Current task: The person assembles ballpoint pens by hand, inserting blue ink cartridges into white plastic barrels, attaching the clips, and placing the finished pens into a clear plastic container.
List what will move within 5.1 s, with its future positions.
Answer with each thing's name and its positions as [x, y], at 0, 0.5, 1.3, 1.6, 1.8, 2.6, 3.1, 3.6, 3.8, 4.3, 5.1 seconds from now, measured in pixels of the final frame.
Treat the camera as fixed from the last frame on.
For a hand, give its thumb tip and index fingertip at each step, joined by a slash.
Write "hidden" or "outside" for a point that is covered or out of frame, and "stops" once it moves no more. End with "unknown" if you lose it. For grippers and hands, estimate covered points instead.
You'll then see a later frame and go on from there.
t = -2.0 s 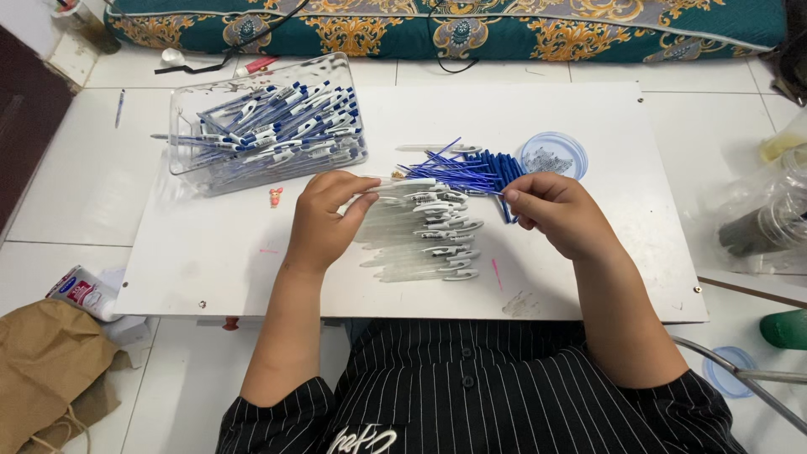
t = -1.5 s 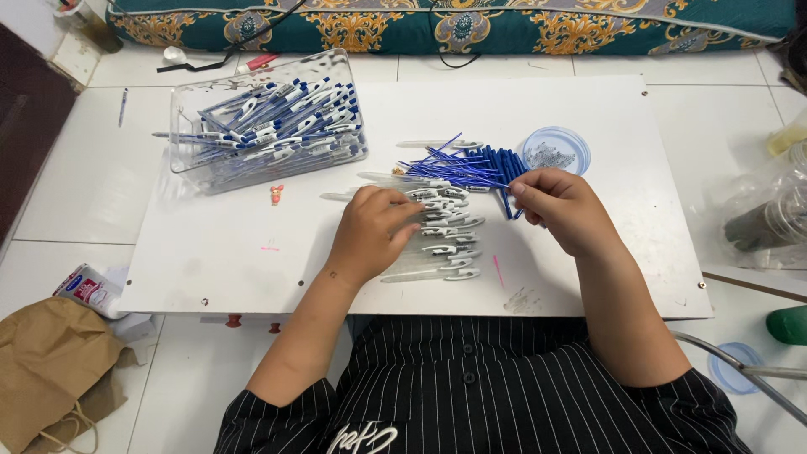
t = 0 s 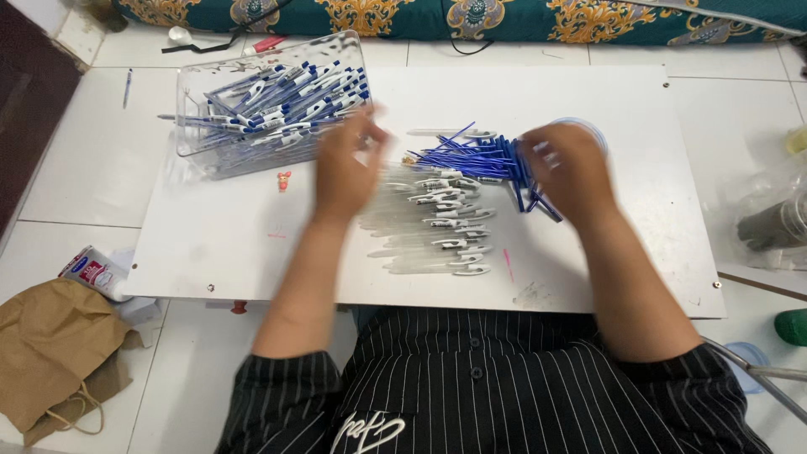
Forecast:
clear pen with white clip: hidden hidden [471, 186] [474, 194] [473, 195] [439, 176] [501, 182] [478, 177] [449, 173] [437, 181] hidden
thin blue ink refill: hidden hidden hidden hidden hidden hidden hidden [504, 189] [492, 188] [462, 160] hidden
left hand: [380, 139]/[384, 126] [316, 123]/[312, 110] [453, 197]/[478, 172] [457, 205]/[475, 187] [454, 209]/[469, 196] [424, 189]/[441, 170] [484, 176]/[491, 185] [451, 170]/[466, 175] [420, 187]/[445, 175] [431, 190]/[445, 177] [434, 189]/[450, 175]
right hand: [527, 147]/[519, 138] [565, 146]/[561, 144] [519, 179]/[513, 167] [518, 180]/[513, 174] [512, 187]/[509, 183] [554, 160]/[558, 161] [546, 158]/[497, 188] [519, 189]/[516, 202] [521, 195]/[519, 198] [476, 165]/[480, 153] [533, 140]/[534, 147]

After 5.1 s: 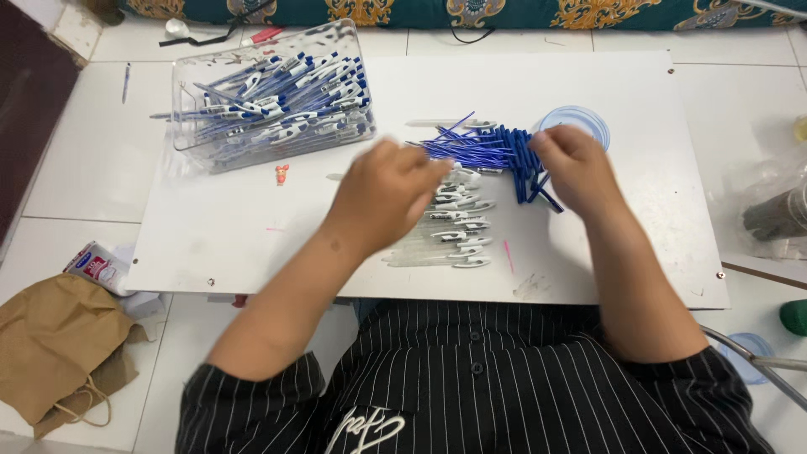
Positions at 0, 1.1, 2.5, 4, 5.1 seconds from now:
clear pen with white clip: hidden hidden [482, 188] [486, 183] [430, 171]
left hand: [432, 182]/[448, 167] [321, 95]/[295, 128] [461, 199]/[477, 184] [459, 158]/[466, 173] [424, 173]/[432, 161]
right hand: [533, 130]/[534, 137] [559, 124]/[565, 140] [538, 183]/[537, 176] [531, 156]/[479, 185] [478, 162]/[478, 158]

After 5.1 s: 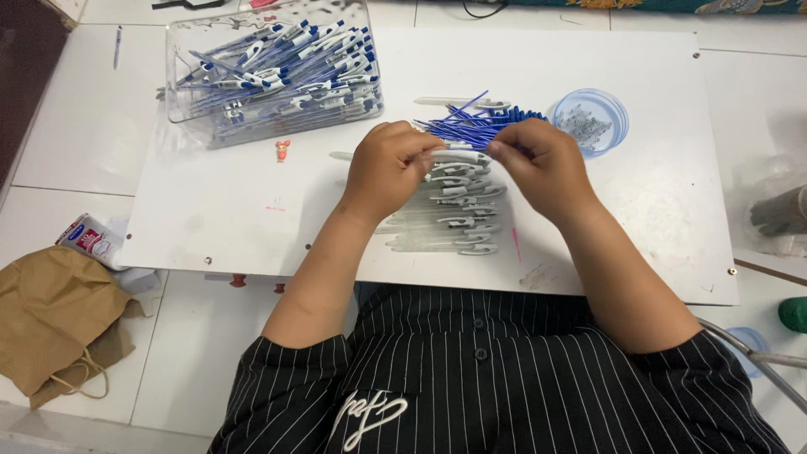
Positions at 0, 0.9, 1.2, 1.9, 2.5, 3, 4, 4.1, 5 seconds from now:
clear pen with white clip: [441, 154] [469, 161] hidden hidden hidden hidden hidden hidden hidden
clear pen with white clip: hidden hidden hidden hidden [298, 78] [435, 106] [490, 181] [485, 175] [490, 162]
left hand: [435, 156]/[444, 144] [468, 182]/[475, 148] [441, 197]/[457, 184] [311, 60]/[280, 105] [331, 91]/[281, 95] [438, 115]/[432, 90] [472, 191]/[491, 176] [464, 187]/[484, 170] [463, 156]/[483, 154]
right hand: [492, 147]/[493, 142] [551, 123]/[553, 109] [597, 115]/[591, 114] [595, 116]/[594, 120] [622, 98]/[654, 82] [521, 153]/[522, 127] [551, 160]/[538, 189] [566, 154]/[556, 195] [554, 140]/[531, 151]

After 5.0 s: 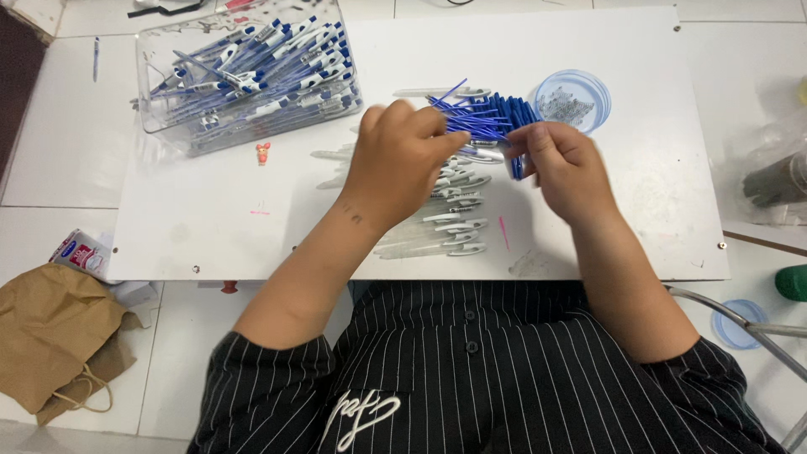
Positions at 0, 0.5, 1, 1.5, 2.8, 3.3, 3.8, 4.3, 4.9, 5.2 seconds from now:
clear pen with white clip: [469, 150] [461, 147] [412, 142] [396, 136] hidden hidden hidden hidden hidden hidden
thin blue ink refill: hidden [494, 157] [469, 138] [456, 119] hidden hidden hidden hidden hidden hidden
clear pen with white clip: hidden hidden hidden hidden hidden [252, 51] [458, 131] [460, 182] [414, 144] [430, 150]
blue pen plunger: hidden hidden hidden hidden hidden hidden [499, 122] [506, 178] [549, 116] [533, 141]
left hand: [441, 146]/[460, 142] [430, 130]/[448, 135] [411, 159]/[417, 130] [403, 147]/[399, 151] [317, 87]/[318, 92] [252, 53]/[260, 54] [458, 141]/[467, 120] [448, 193]/[453, 182] [404, 159]/[411, 145] [424, 160]/[427, 147]
right hand: [532, 124]/[511, 136] [503, 158]/[500, 164] [488, 144]/[486, 136] [481, 118]/[477, 108] [594, 80]/[591, 91] [581, 86]/[578, 86] [507, 133]/[501, 116] [511, 180]/[512, 178] [572, 121]/[565, 134] [521, 141]/[530, 131]

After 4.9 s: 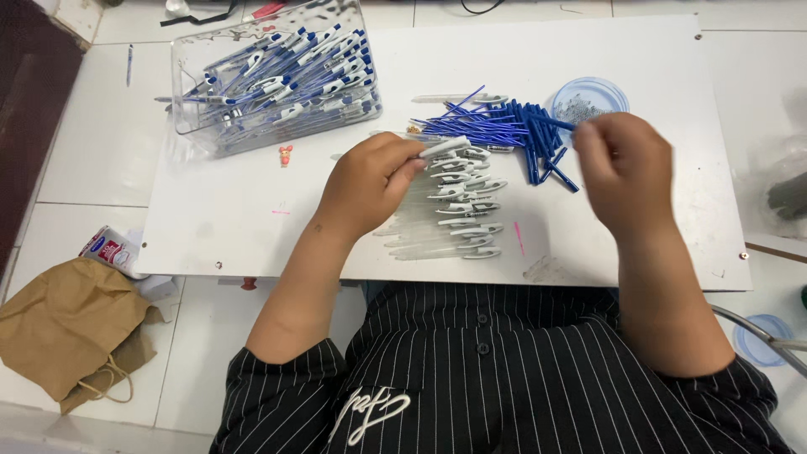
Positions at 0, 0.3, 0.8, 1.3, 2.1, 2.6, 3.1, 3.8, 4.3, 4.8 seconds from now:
clear pen with white clip: [431, 150] [447, 156] [494, 166] [420, 143] [485, 160] [423, 167] [421, 177] hidden hidden hidden
blue pen plunger: [565, 125] [548, 149] hidden hidden hidden hidden hidden hidden hidden hidden
thin blue ink refill: hidden hidden hidden [508, 144] [498, 147] [491, 149] hidden hidden hidden hidden
left hand: [421, 165]/[428, 151] [440, 166]/[444, 153] [468, 145]/[469, 157] [408, 149]/[413, 139] [464, 132]/[455, 155] [416, 185]/[422, 170] [420, 190]/[419, 178] [210, 103]/[218, 103] [309, 68]/[286, 68] outside/[267, 31]
right hand: [588, 130]/[581, 142] [537, 149]/[546, 139] [541, 130]/[491, 163] [537, 148]/[540, 147] [511, 119]/[476, 171] [516, 148]/[512, 159] [544, 157]/[540, 166] [557, 161]/[556, 153] [550, 169]/[547, 164] [582, 145]/[579, 147]

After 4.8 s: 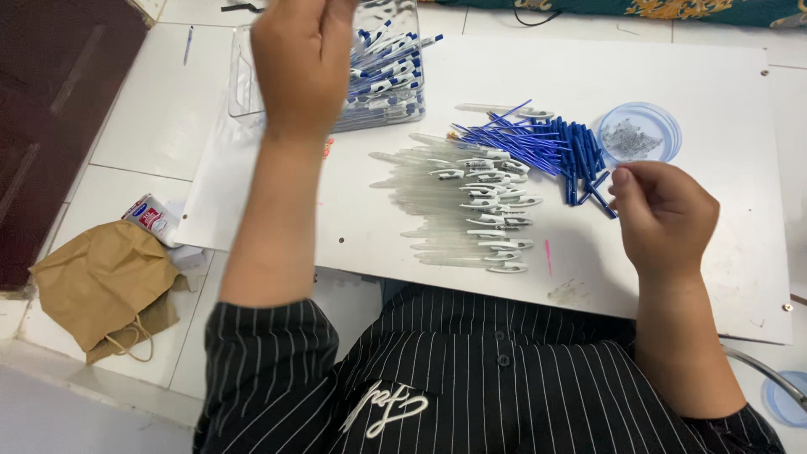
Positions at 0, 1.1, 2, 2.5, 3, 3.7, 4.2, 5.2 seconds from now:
clear pen with white clip: hidden [524, 196] [527, 210] [514, 197] [516, 189] [475, 137] [479, 136] [500, 164]
blue pen plunger: hidden [568, 170] [587, 190] [569, 176] [560, 174] [601, 141] hidden hidden
left hand: outside/[331, 32] [508, 219]/[543, 187] [505, 225]/[535, 201] [495, 212]/[528, 189] [499, 202]/[529, 179] [467, 156]/[485, 124] [468, 155]/[484, 123] [476, 149]/[484, 147]
right hand: [623, 172]/[620, 174] [596, 171]/[590, 149] [627, 165]/[614, 198] [578, 179]/[575, 172] [571, 171]/[566, 168] [619, 145]/[620, 143] [579, 179]/[583, 156] [550, 162]/[531, 180]

